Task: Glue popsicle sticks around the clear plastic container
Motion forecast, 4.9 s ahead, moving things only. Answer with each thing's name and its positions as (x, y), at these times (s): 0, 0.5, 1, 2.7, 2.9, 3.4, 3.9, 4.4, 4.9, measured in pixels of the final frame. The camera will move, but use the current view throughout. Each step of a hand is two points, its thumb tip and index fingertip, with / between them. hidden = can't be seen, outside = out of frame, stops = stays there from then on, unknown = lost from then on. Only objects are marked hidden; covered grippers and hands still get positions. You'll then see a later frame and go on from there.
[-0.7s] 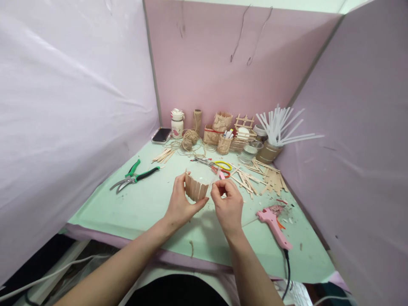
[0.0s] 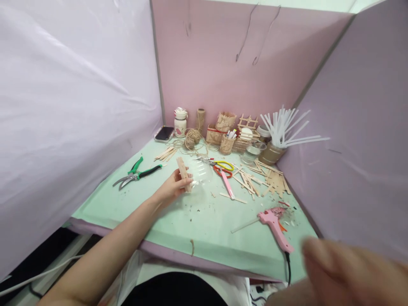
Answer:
clear plastic container with glued sticks: (192, 174) (193, 162) (174, 137) (198, 179) stops
wooden popsicle stick: hidden hidden hidden hidden hidden hidden (254, 172) (213, 201) (210, 201)
left hand: (193, 178)/(189, 168) (189, 174)/(190, 158) (171, 146)/(169, 134) (171, 152)/(169, 155) (173, 152)/(170, 156) (173, 152)/(172, 158) (181, 172)/(181, 170) (204, 205)/(202, 201) (197, 201)/(199, 194)
right hand: (311, 254)/(291, 253) (219, 198)/(220, 185) (204, 187)/(199, 196) (249, 174)/(254, 172) (250, 177)/(254, 175) (247, 178)/(251, 177) (254, 168)/(258, 163) (225, 192)/(232, 192) (225, 195)/(228, 195)

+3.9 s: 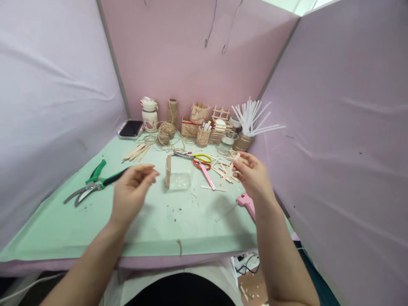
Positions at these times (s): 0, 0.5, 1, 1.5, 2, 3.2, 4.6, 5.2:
pink hot glue gun: (247, 201) (247, 201) (247, 201) (247, 201) (247, 201) (247, 201) hidden (191, 209)
wooden popsicle stick: (232, 164) (197, 199) (193, 200) (184, 223) (185, 227) (168, 199) (160, 203) (164, 211)
left hand: (157, 175)/(157, 172) (187, 206)/(185, 201) (180, 203)/(181, 194) (191, 214)/(192, 216) (191, 219)/(193, 218) (169, 195)/(166, 195) (159, 202)/(158, 202) (159, 206)/(160, 206)
right hand: (232, 160)/(234, 155) (208, 188)/(214, 187) (208, 191)/(211, 190) (197, 202)/(192, 199) (198, 201)/(191, 200) (208, 208)/(208, 204) unknown

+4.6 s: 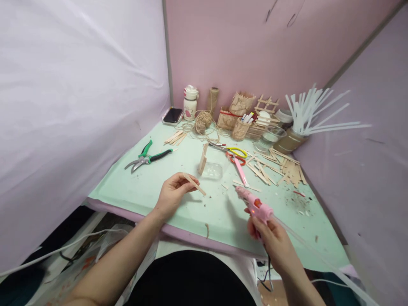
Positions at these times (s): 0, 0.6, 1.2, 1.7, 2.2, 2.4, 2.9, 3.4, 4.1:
pink hot glue gun: hidden (222, 198) (217, 196) (215, 194) (214, 191) stops
wooden popsicle stick: (195, 184) (197, 192) stops
left hand: (195, 183)/(194, 183) (193, 187)/(194, 187) (192, 188)/(195, 189) stops

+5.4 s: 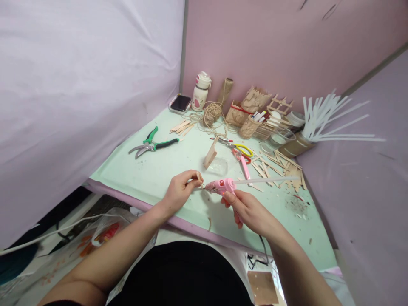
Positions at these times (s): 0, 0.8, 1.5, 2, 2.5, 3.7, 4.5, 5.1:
pink hot glue gun: (223, 186) (223, 184) (228, 184) (227, 184) (228, 185) (240, 190) (264, 184) (269, 199)
wooden popsicle stick: (203, 187) (202, 185) (201, 179) (201, 179) (200, 179) (201, 181) (206, 194) (204, 186)
left hand: (200, 180)/(202, 184) (199, 180)/(201, 183) (195, 176)/(194, 178) (196, 177)/(195, 179) (196, 176)/(195, 178) (199, 174)/(194, 175) (207, 183)/(205, 183) (204, 177)/(203, 177)
right hand: (223, 189)/(225, 206) (222, 187)/(223, 204) (228, 188)/(225, 204) (227, 188)/(225, 204) (228, 189)/(225, 205) (221, 195)/(224, 193) (240, 188)/(242, 189) (245, 201)/(243, 210)

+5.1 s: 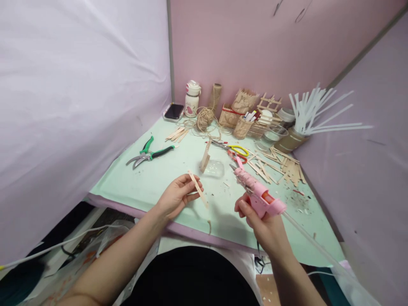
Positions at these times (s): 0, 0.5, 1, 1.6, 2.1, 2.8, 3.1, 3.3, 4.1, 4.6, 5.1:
pink hot glue gun: (261, 196) (249, 195) (238, 193) (231, 205) (227, 207) (226, 200) (222, 201) (221, 201) (220, 203) stops
wooden popsicle stick: (199, 190) (192, 181) (196, 185) (191, 181) (192, 183) (194, 187) (195, 190) stops
left hand: (198, 181)/(198, 181) (192, 176)/(189, 173) (197, 184)/(195, 185) (190, 182)/(186, 177) (189, 185)/(187, 182) (193, 188)/(195, 186) (194, 191)/(198, 189) stops

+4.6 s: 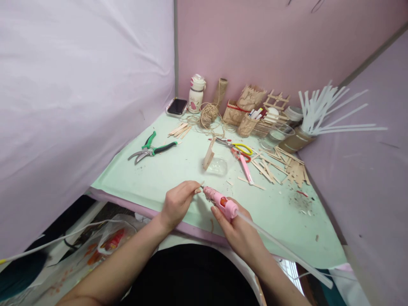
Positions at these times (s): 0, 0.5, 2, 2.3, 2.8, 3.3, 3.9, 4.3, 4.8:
pink hot glue gun: (222, 202) (222, 203) (219, 205) (219, 204) (217, 206) (210, 209) stops
left hand: (196, 190)/(203, 188) (195, 190)/(203, 188) (192, 183)/(192, 175) (190, 182)/(192, 175) (189, 182)/(191, 181) stops
right hand: (213, 206)/(208, 201) (214, 206)/(210, 202) (211, 208)/(210, 201) (210, 208)/(210, 205) (211, 209)/(215, 215) (205, 211)/(210, 215) stops

